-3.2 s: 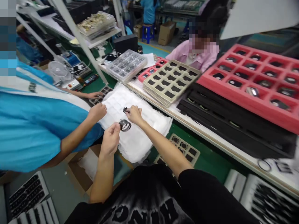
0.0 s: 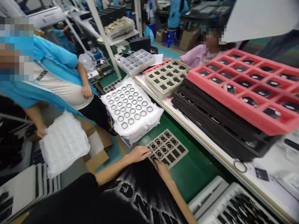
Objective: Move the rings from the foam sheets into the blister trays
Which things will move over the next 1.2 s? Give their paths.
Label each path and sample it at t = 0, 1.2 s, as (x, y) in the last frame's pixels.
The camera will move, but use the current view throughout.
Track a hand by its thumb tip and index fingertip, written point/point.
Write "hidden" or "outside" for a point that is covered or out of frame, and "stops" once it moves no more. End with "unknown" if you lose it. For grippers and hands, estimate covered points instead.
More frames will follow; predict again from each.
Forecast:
bunch of black rings: (154, 159) (140, 146)
left hand: (149, 153)/(150, 154) (121, 120)/(120, 122)
right hand: (156, 164)/(153, 160) (132, 119)/(133, 121)

